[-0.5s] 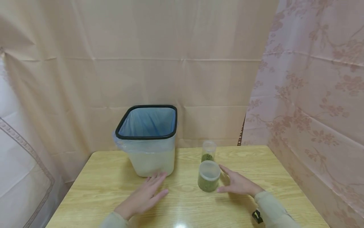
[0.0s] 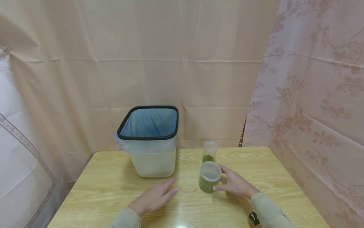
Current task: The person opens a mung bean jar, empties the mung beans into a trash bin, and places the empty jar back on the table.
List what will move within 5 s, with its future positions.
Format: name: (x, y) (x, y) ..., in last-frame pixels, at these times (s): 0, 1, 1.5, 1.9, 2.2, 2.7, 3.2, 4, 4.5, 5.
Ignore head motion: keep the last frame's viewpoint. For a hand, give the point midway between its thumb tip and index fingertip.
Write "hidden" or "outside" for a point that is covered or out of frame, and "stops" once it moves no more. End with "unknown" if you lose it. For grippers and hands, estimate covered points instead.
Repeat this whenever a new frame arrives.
wide clear plastic jar: (209, 180) (210, 180) (208, 181) (208, 181) (209, 181) (210, 184) (208, 187) (207, 189) (205, 184) (206, 184)
round translucent jar lid: (210, 170) (210, 171) (206, 173) (202, 177) (200, 178) (200, 180) (197, 183) (196, 186) (194, 180) (194, 183)
left hand: (177, 182) (197, 179) (201, 179) (204, 178) (206, 177) (206, 178) (204, 184) (201, 187) (199, 181) (199, 184)
right hand: (214, 177) (209, 177) (208, 179) (205, 182) (204, 184) (206, 182) (204, 186) (202, 187) (201, 185) (202, 184)

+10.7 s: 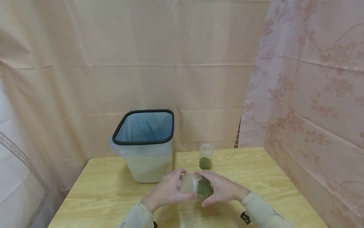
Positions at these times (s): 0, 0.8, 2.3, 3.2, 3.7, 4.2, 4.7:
round translucent jar lid: (188, 184) (188, 184) (177, 189) (171, 194) (171, 198) (171, 201) (169, 202)
left hand: (192, 184) (191, 183) (179, 187) (173, 190) (169, 194) (169, 200) (166, 203)

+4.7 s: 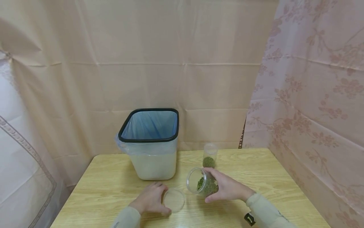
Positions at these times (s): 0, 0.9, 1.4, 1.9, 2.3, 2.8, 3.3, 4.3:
wide clear plastic jar: (203, 182) (202, 182) (201, 173) (200, 162) (198, 154) (193, 139) (185, 123) (177, 114)
left hand: (170, 201) (169, 201) (172, 192) (169, 187) (167, 173) (160, 150) (145, 129) (121, 132)
right hand: (203, 184) (203, 182) (202, 174) (201, 163) (199, 157) (195, 141) (188, 125) (180, 115)

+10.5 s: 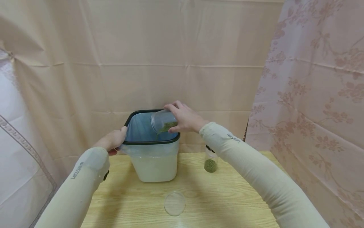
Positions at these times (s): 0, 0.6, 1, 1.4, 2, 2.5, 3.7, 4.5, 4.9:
right hand: (167, 119) (166, 121) (166, 121) (168, 121) (167, 122) (165, 123) (162, 125) (165, 116) (166, 115)

